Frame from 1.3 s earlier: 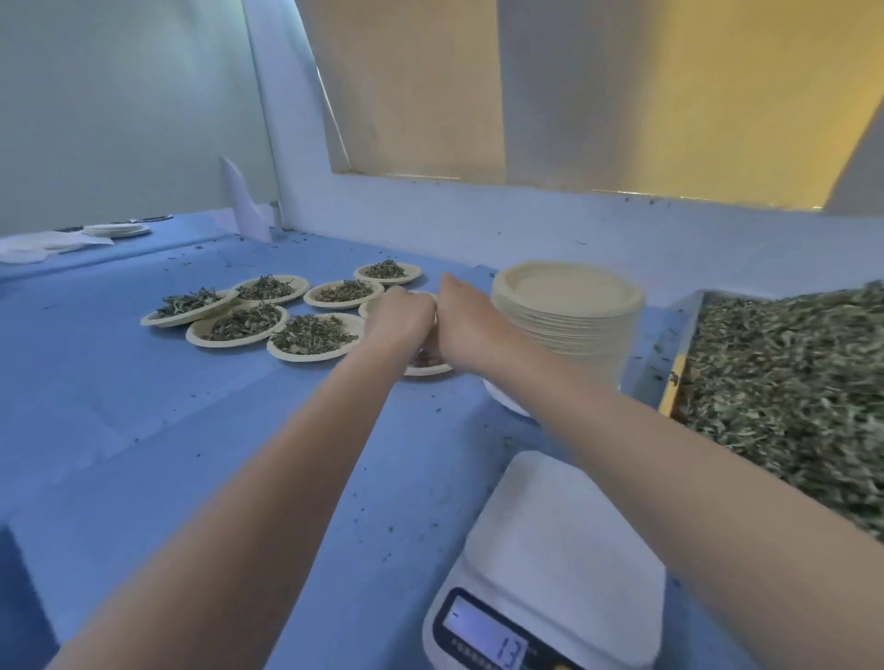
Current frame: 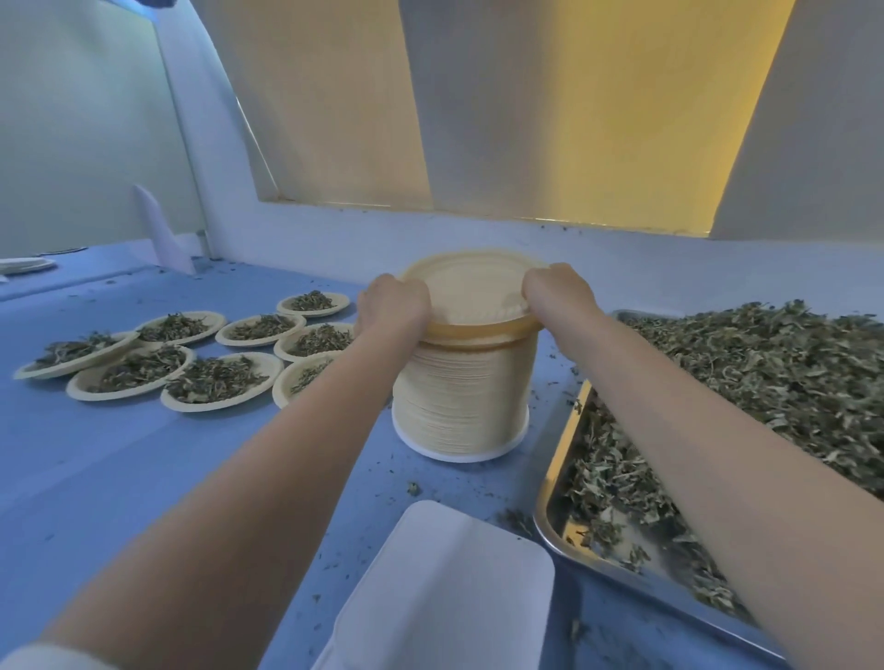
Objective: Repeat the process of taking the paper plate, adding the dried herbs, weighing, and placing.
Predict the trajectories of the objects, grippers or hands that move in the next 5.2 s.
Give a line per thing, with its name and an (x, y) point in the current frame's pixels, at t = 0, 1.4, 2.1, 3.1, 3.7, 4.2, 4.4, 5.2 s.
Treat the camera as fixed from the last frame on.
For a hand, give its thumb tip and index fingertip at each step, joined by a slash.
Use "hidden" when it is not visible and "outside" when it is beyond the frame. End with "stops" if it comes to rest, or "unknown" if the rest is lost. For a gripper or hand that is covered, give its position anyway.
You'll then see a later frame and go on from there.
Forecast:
beige paper plate: (472, 290) (445, 601) (441, 621) stops
handful of dried herbs: hidden hidden hidden (656, 454) (674, 413) (461, 483) (451, 562) (451, 562)
left hand: (405, 294)/(388, 276) (384, 486)/(375, 491) (482, 490)/(486, 475) (664, 440)/(669, 448) (677, 402)/(676, 403) (450, 463)/(458, 492) (417, 493)/(402, 472) (418, 477)/(430, 484)
right hand: (539, 292)/(539, 274) (508, 501)/(535, 449) (493, 620)/(533, 485) (662, 500)/(681, 408) (692, 456)/(689, 390) (438, 534)/(463, 459) (427, 535)/(449, 519) (429, 490)/(426, 497)

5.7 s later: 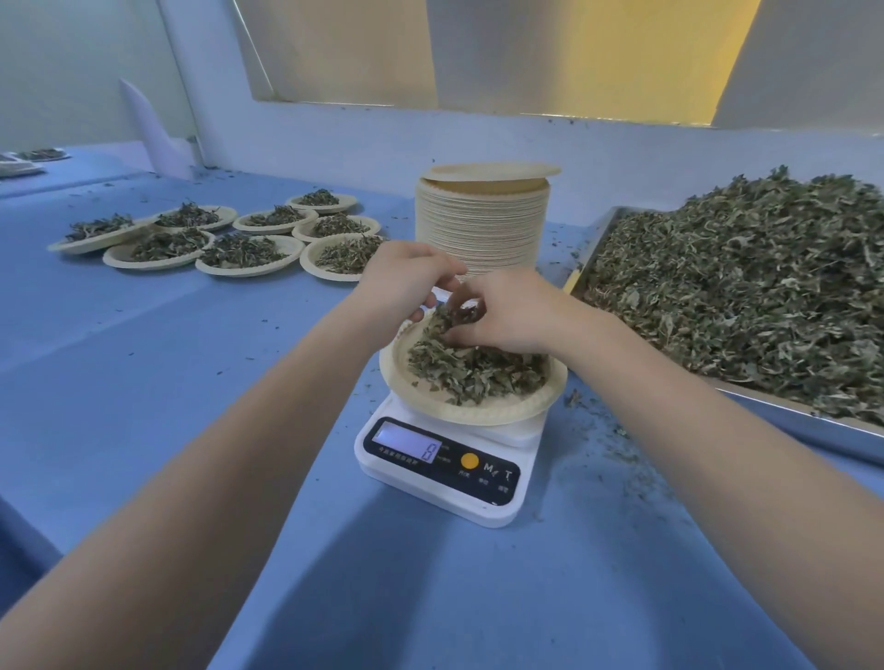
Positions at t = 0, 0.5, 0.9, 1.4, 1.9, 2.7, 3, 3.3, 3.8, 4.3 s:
beige paper plate: (472, 373) (472, 373) (472, 373) (472, 373) (473, 366) (302, 331) (256, 334) (254, 296) (255, 279) (247, 280)
handful of dried herbs: (474, 365) (474, 365) (474, 365) (474, 365) (474, 365) (312, 326) (266, 333) (259, 294) (259, 274) (247, 275)
pinch of dried herbs: (463, 318) (516, 237) (613, 223) hidden hidden hidden hidden hidden hidden hidden
left hand: (453, 267)/(463, 273) (475, 221)/(485, 224) (574, 219)/(604, 206) (557, 243)/(576, 236) (435, 296)/(430, 295) (268, 282)/(268, 282) (230, 301)/(218, 299) (229, 287)/(223, 294) (231, 276)/(177, 271) (345, 198)/(344, 201)
right hand: (438, 335)/(443, 307) (501, 226)/(505, 216) (595, 214)/(598, 207) (544, 278)/(547, 270) (520, 432)/(499, 293) (328, 378)/(338, 275) (277, 372)/(297, 288) (294, 309)/(319, 262) (315, 282)/(318, 253) (333, 211)/(337, 178)

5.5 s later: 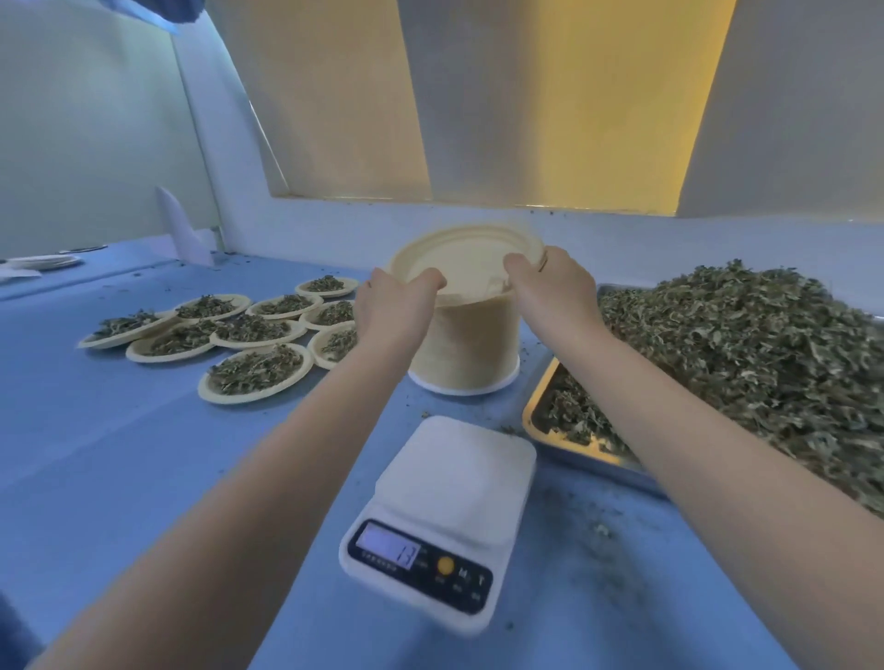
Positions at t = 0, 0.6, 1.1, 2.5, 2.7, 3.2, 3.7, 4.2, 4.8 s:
beige paper plate: (467, 265) (459, 454) (450, 464) (457, 471) stops
left hand: (437, 273)/(395, 276) (389, 445)/(372, 456) (365, 430)/(356, 449) (454, 383)/(466, 381) (383, 390)/(389, 380) (346, 407)/(349, 405) (377, 415)/(381, 417) (472, 389)/(481, 384) (628, 406)/(610, 383)
right hand: (511, 255)/(524, 281) (522, 450)/(537, 468) (497, 409)/(512, 400) (485, 560)/(482, 406) (473, 582)/(472, 412) (472, 588)/(474, 416) (451, 515)/(462, 398) (488, 456)/(497, 385) (674, 454)/(685, 399)

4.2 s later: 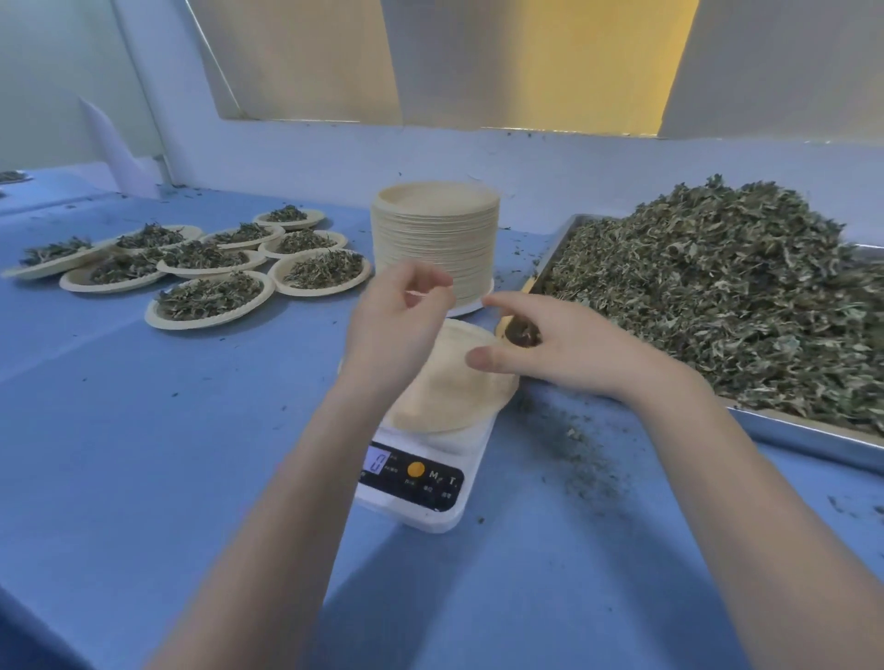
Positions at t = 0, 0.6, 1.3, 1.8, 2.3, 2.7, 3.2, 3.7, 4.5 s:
handful of dried herbs: hidden (647, 345) (631, 344) (574, 279) (422, 368) stops
left hand: (445, 288)/(454, 280) (604, 316)/(586, 296) (611, 329)/(629, 340) (536, 270)/(571, 274) (379, 295)/(412, 289) (394, 291)/(420, 284) (398, 292)/(418, 285) (402, 289)/(416, 279) (385, 280)/(396, 269)
right hand: (462, 353)/(471, 288) (646, 362)/(660, 310) (615, 370)/(626, 313) (554, 299)/(558, 267) (414, 337)/(431, 302) (431, 317)/(431, 298) (491, 312)/(483, 301) (519, 358)/(496, 334) (534, 329)/(523, 320)

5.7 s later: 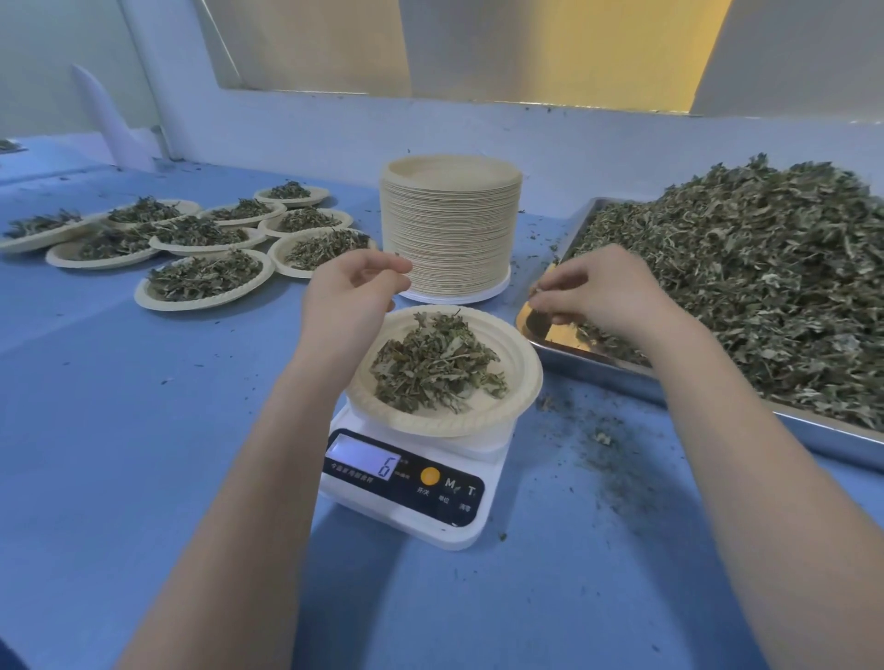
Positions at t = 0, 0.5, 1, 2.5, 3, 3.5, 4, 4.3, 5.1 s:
pinch of dried herbs: hidden hidden hidden (583, 299) (576, 306) (482, 317) hidden hidden hidden
left hand: (404, 274)/(414, 267) (393, 277)/(405, 267) (390, 286)/(404, 276) (582, 269)/(610, 270) (572, 264)/(590, 259) (456, 271)/(458, 277) (397, 264)/(427, 272) (388, 277)/(420, 279) (596, 294)/(621, 278)
right hand: (530, 302)/(533, 293) (492, 268)/(481, 265) (492, 277)/(486, 283) (580, 316)/(580, 279) (569, 288)/(566, 286) (453, 286)/(449, 276) (446, 259)/(452, 268) (445, 276)/(451, 281) (655, 356)/(667, 347)

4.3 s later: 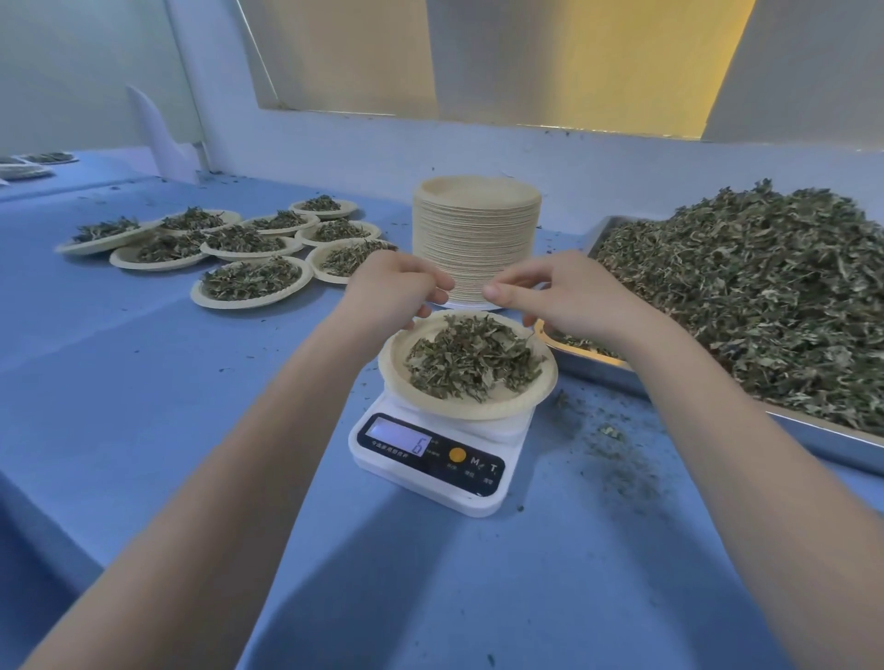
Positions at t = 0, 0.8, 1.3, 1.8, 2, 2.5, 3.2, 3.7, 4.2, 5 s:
left hand: (424, 283)/(452, 285) (607, 302)/(630, 289) (660, 340)/(641, 319) (622, 318)/(616, 298) (606, 308)/(615, 285) (541, 269)/(563, 255) (414, 266)/(439, 274) (402, 282)/(429, 286) (399, 302)/(411, 292) (373, 290)/(380, 279)
right hand: (476, 283)/(480, 288) (660, 361)/(671, 353) (657, 363)/(651, 366) (606, 357)/(595, 334) (596, 357)/(584, 370) (575, 299)/(568, 284) (470, 256)/(473, 257) (472, 272)/(469, 278) (516, 400)/(497, 291) (460, 311)/(458, 305)

